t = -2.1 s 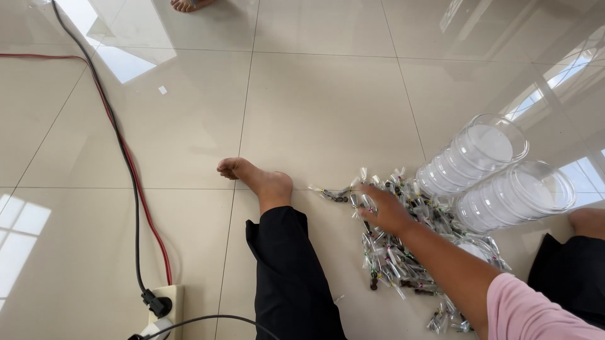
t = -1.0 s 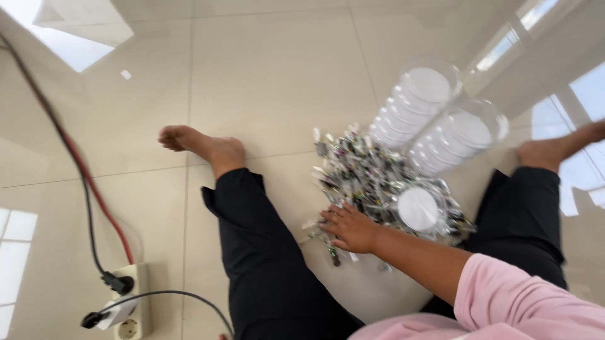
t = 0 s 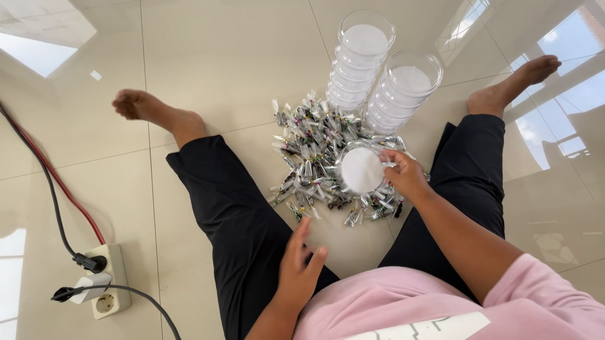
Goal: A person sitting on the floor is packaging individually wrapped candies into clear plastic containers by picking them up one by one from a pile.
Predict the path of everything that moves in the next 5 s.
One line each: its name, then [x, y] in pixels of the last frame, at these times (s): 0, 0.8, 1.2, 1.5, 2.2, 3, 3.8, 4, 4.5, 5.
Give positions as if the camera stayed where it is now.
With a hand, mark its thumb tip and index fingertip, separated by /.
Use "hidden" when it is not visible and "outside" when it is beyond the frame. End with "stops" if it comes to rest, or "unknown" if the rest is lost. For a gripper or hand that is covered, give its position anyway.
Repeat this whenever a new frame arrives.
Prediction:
clear round plastic container with white liner: [362, 169] [347, 250] [356, 259] [349, 257] [327, 208] [291, 195] [296, 186] stops
clear-wrapped dark candy with gold twist tie: hidden hidden hidden hidden hidden [366, 189] [360, 218] [356, 222] stops
left hand: [325, 260]/[310, 230] [336, 240]/[331, 226] [340, 251]/[339, 237] [338, 249]/[336, 234] [305, 208]/[300, 200] [289, 205]/[263, 200] [350, 233]/[355, 215] [348, 235]/[352, 220] [352, 236]/[355, 224] [356, 240]/[353, 228]
right hand: [386, 176]/[384, 156] [366, 175]/[359, 167] [308, 239]/[279, 221] [302, 226]/[280, 217] [366, 198]/[359, 199] [378, 188]/[366, 185] [379, 222]/[368, 223] [374, 221]/[367, 220] [361, 223]/[361, 222] [359, 220]/[360, 227]

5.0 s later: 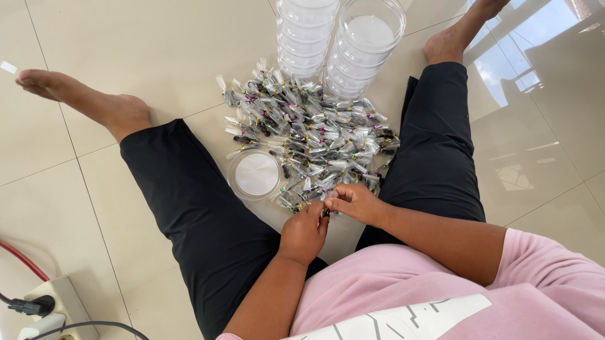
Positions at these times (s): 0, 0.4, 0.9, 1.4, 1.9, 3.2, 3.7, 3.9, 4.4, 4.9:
left hand: [326, 220]/[322, 209] [326, 219]/[326, 206] [323, 217]/[324, 209] [319, 214]/[319, 203] [322, 216]/[319, 202] [321, 217]/[320, 200] [320, 215]/[320, 198] [322, 217]/[321, 198] [325, 220]/[328, 203] [318, 215]/[316, 195]

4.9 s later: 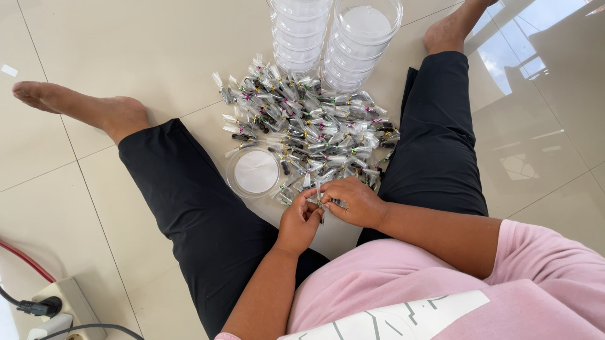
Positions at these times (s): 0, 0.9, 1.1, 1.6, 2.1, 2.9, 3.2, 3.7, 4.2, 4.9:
left hand: [319, 212]/[316, 192] [321, 211]/[318, 192] [320, 211]/[319, 196] [321, 211]/[317, 201] [326, 213]/[318, 204] [319, 209]/[320, 202] [319, 210]/[319, 202] [326, 213]/[323, 205] [323, 214]/[319, 207] [323, 210]/[321, 201]

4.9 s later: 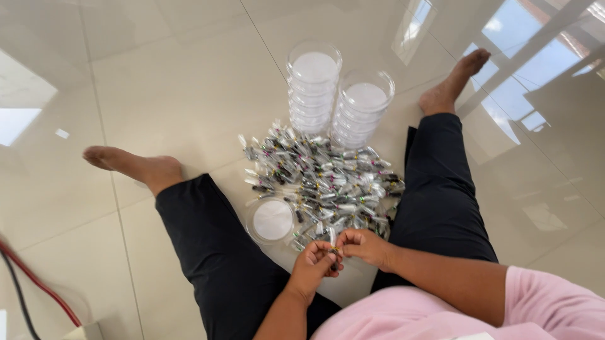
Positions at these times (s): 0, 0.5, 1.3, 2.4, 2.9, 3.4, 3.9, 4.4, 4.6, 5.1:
left hand: [332, 257]/[330, 248] [334, 255]/[327, 247] [330, 255]/[331, 250] [336, 262]/[332, 249] [339, 268]/[330, 236] [336, 260]/[337, 245] [333, 258]/[328, 235] [335, 261]/[335, 245] [335, 264]/[336, 251] [339, 263]/[336, 262]
right hand: [341, 252]/[340, 250] [336, 252]/[336, 248] [340, 255]/[340, 251] [338, 255]/[336, 247] [343, 259]/[345, 255] [346, 241]/[341, 243] [340, 254]/[331, 245] [341, 254]/[341, 254] [341, 255]/[341, 256] [346, 260]/[345, 261]

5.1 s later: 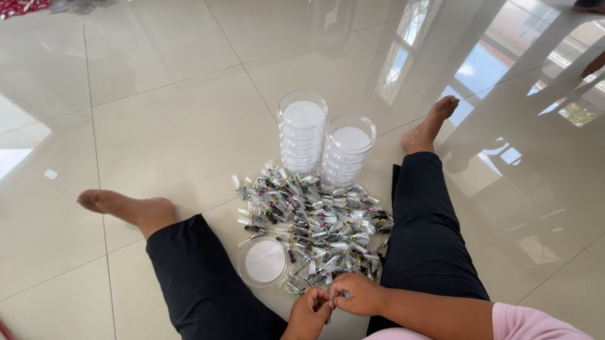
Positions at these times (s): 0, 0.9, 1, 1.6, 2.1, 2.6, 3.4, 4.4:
right hand: [339, 301]/[338, 301] [336, 293]/[332, 298] [340, 292]/[332, 290] [339, 301]/[335, 299] [339, 297]/[339, 296] [339, 293]/[338, 292] [337, 294]/[336, 294] [338, 288]/[338, 290]

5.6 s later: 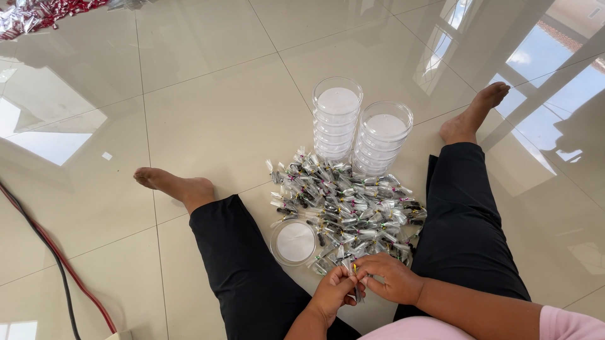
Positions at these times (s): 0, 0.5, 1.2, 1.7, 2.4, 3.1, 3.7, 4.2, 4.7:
left hand: [355, 279]/[354, 278] [354, 283]/[358, 281] [359, 283]/[355, 285] [357, 282]/[354, 281] [356, 284]/[355, 275] [347, 277]/[346, 265] [354, 282]/[351, 277] [353, 281]/[353, 275] [357, 283]/[356, 281]
right hand: [369, 282]/[363, 280] [377, 283]/[358, 280] [367, 289]/[362, 283] [365, 288]/[362, 282] [362, 272]/[361, 275] [366, 271]/[357, 261] [359, 277]/[361, 274] [363, 278]/[362, 273] [364, 281]/[361, 276]

